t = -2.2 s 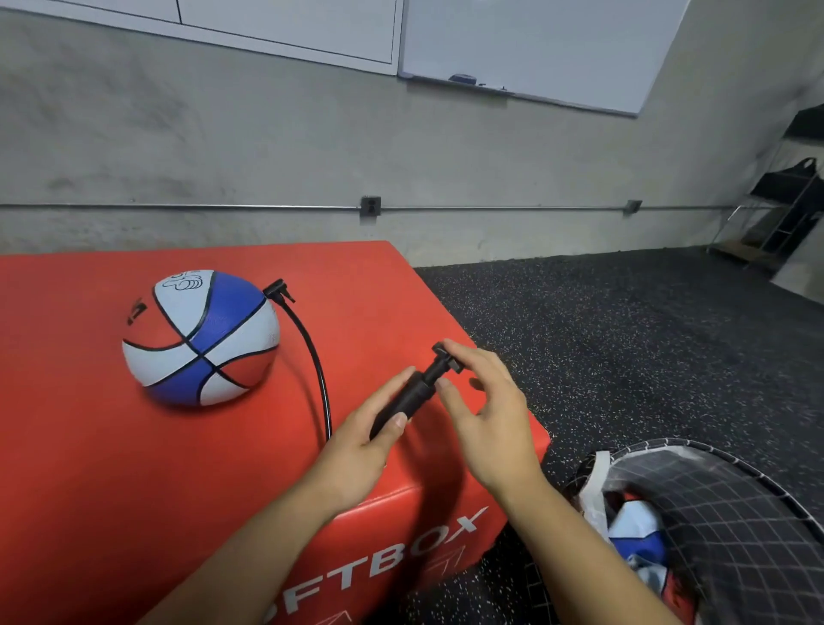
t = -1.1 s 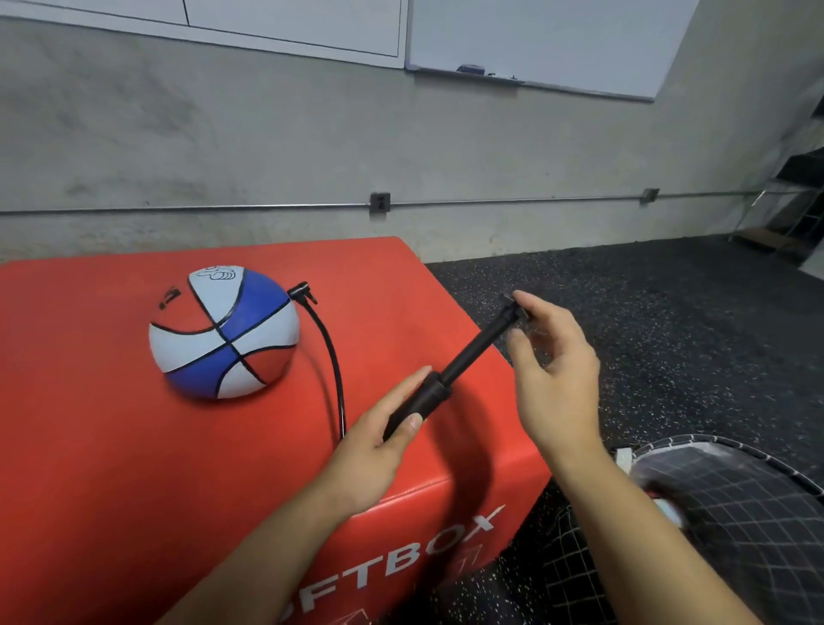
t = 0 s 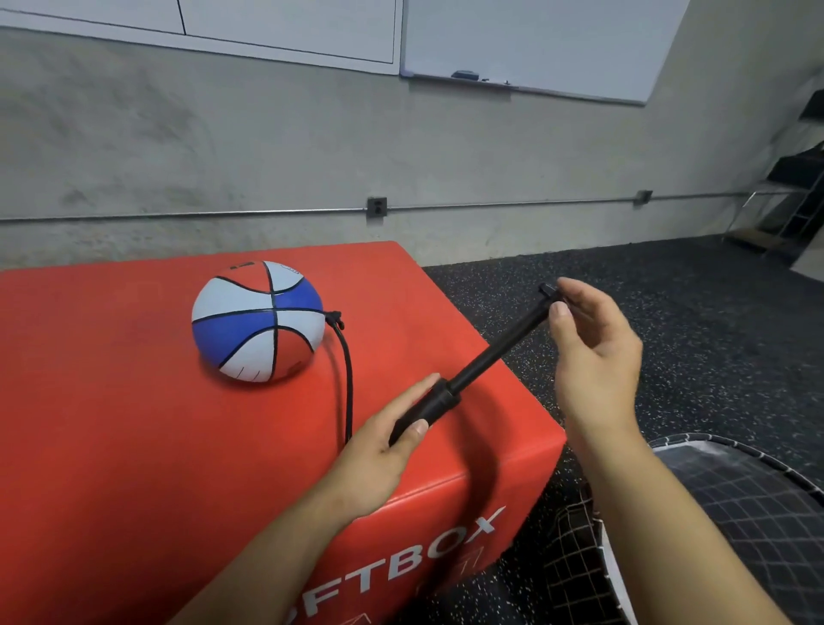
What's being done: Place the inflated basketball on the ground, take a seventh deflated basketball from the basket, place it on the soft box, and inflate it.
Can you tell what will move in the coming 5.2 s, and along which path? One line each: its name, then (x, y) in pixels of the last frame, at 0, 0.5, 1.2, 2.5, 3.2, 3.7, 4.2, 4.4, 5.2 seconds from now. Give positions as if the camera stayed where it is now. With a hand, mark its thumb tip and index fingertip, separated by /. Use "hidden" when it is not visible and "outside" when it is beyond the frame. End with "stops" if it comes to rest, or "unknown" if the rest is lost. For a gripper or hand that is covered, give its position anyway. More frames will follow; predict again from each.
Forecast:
inflated red, white and blue basketball: (257, 321) (257, 321) (257, 321) (257, 321) (255, 308) (253, 336) (256, 341) (256, 344) (257, 375)
black hand pump with hose: (421, 414) (407, 404) (425, 416) (385, 417) (373, 388) (372, 387) (378, 388) (378, 389) (391, 395)
left hand: (422, 421)/(438, 373) (411, 411)/(420, 362) (424, 424)/(437, 377) (370, 397)/(375, 352) (277, 328)/(247, 280) (293, 352)/(241, 277) (295, 375)/(252, 291) (293, 382)/(252, 300) (293, 379)/(256, 303)
right hand: (559, 306)/(561, 282) (478, 350)/(473, 308) (538, 328)/(536, 302) (404, 371)/(412, 330) (373, 344)/(369, 310) (374, 344)/(368, 313) (380, 347)/(376, 315) (381, 346)/(377, 313) (403, 356)/(405, 324)

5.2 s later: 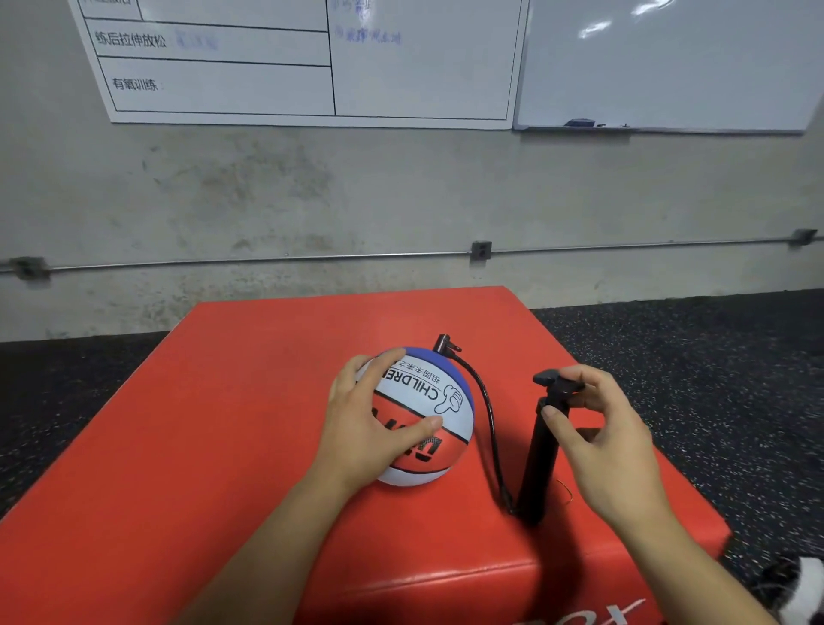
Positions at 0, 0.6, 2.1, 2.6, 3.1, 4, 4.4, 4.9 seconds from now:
inflated red, white and blue basketball: (407, 416) (392, 409) (380, 437) (364, 419) (325, 400) (267, 376) (207, 394) outside
black hand pump with hose: (541, 455) (548, 451) (475, 478) stops
left hand: (438, 424)/(407, 350) (420, 417)/(388, 348) (398, 477)/(384, 385) (378, 459)/(362, 378) (342, 434)/(321, 361) (279, 423)/(237, 343) (198, 419)/(158, 355) outside
right hand: (543, 413)/(553, 383) (552, 429)/(577, 369) (430, 397)/(431, 397) (418, 382)/(410, 373) (383, 364)/(376, 357) (343, 364)/(344, 342) (240, 403)/(278, 334) outside

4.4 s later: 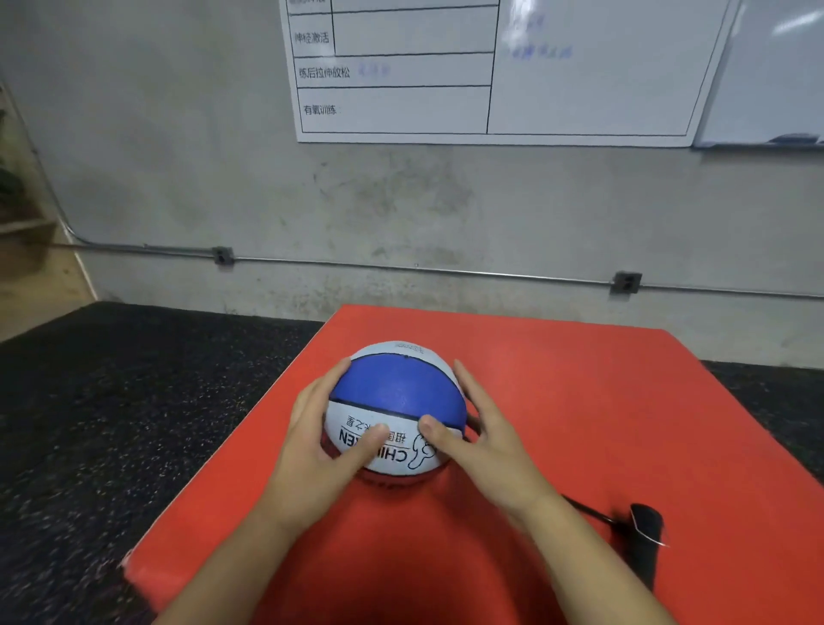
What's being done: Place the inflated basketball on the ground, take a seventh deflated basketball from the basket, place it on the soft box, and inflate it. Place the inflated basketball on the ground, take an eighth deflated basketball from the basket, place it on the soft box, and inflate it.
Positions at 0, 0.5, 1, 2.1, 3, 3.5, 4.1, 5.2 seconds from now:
inflated red, white and blue basketball: (394, 412) outside hidden hidden hidden hidden hidden hidden
left hand: (382, 435)/(349, 362) outside unknown
right hand: (417, 427)/(450, 358) outside/(230, 500) unknown

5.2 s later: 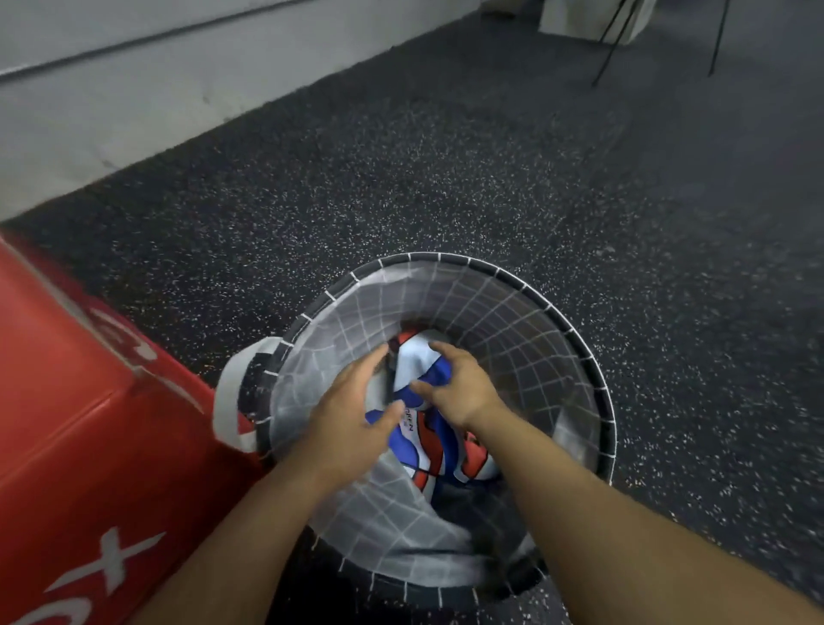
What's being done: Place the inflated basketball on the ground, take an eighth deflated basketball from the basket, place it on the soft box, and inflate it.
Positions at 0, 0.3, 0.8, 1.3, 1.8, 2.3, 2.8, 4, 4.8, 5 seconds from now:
deflated red, white and blue basketball: (420, 367) (408, 363) (412, 361) (391, 360) hidden hidden hidden hidden hidden hidden
left hand: (402, 399)/(387, 339) (381, 385)/(370, 329) (370, 388)/(348, 327) (283, 408)/(218, 280) unknown
right hand: (412, 382)/(433, 342) (385, 362)/(431, 334) (402, 377)/(438, 332) (430, 351)/(467, 273) unknown

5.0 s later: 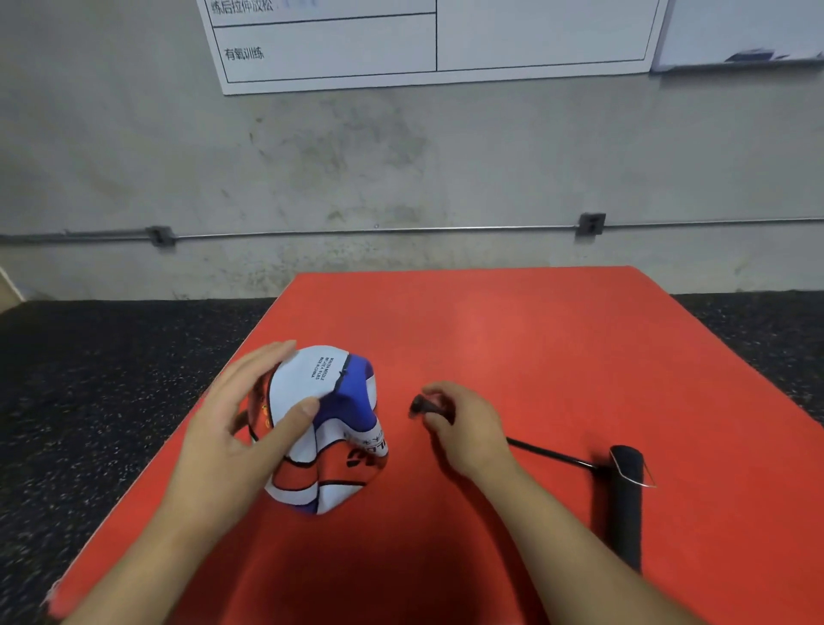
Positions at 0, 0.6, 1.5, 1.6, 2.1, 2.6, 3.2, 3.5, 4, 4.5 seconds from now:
deflated red, white and blue basketball: (318, 427) (344, 445) (353, 453) (351, 452) (355, 450) (345, 444) (331, 449) (338, 451) (357, 435) (365, 427)
black hand pump with hose: (626, 519) (626, 519) (626, 519) (626, 519) (626, 519) (626, 519) (626, 519) (626, 519) (626, 519) (624, 566)
left hand: (315, 410)/(301, 351) (384, 465)/(375, 386) (397, 485)/(394, 411) (397, 484)/(394, 410) (396, 479)/(391, 404) (385, 476)/(384, 404) (374, 478)/(370, 402) (379, 480)/(376, 407) (387, 446)/(375, 374) (368, 418)/(347, 342)
right hand: (428, 415)/(422, 388) (470, 408)/(449, 377) (464, 428)/(440, 404) (464, 429)/(440, 405) (456, 432)/(432, 408) (436, 428)/(404, 415) (415, 427)/(379, 420) (406, 435)/(374, 421) (545, 433)/(530, 405) (669, 575)/(592, 560)

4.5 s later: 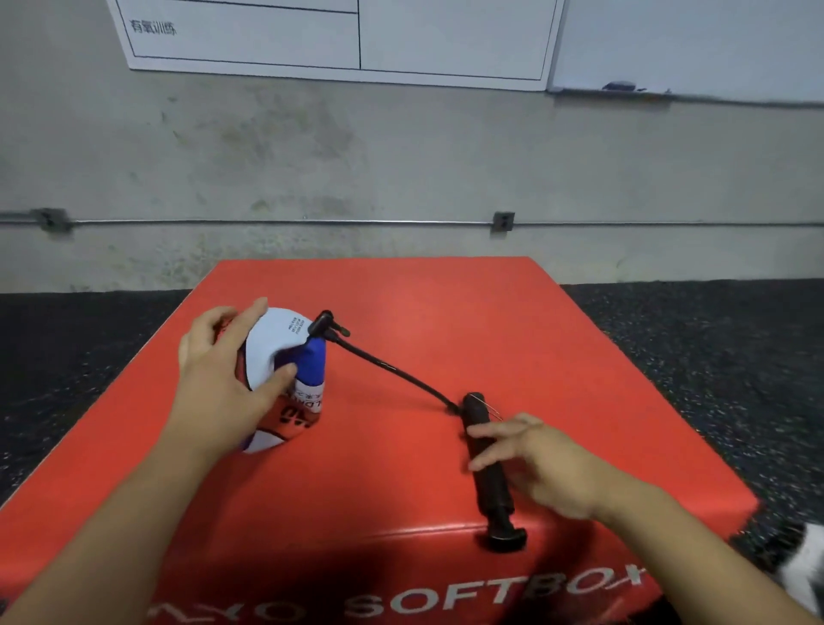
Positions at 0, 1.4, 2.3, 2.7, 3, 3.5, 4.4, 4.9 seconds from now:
deflated red, white and blue basketball: (281, 378) (389, 376) (396, 388) (407, 389) (409, 385) (386, 371) stops
black hand pump with hose: (488, 470) (602, 375) (584, 390) (611, 393) (630, 399) (700, 434) (762, 442) (809, 439)
left hand: (285, 373)/(264, 307) (367, 343)/(379, 309) (358, 362)/(396, 338) (388, 356)/(414, 330) (410, 347)/(421, 326) (518, 369)/(517, 337) (662, 418)/(689, 351) (700, 440)/(724, 393)
right hand: (521, 475)/(467, 471) (574, 385)/(566, 353) (563, 403)/(557, 375) (572, 395)/(586, 380) (601, 387)/(602, 358) (629, 403)/(634, 362) (692, 386)/(693, 342) outside

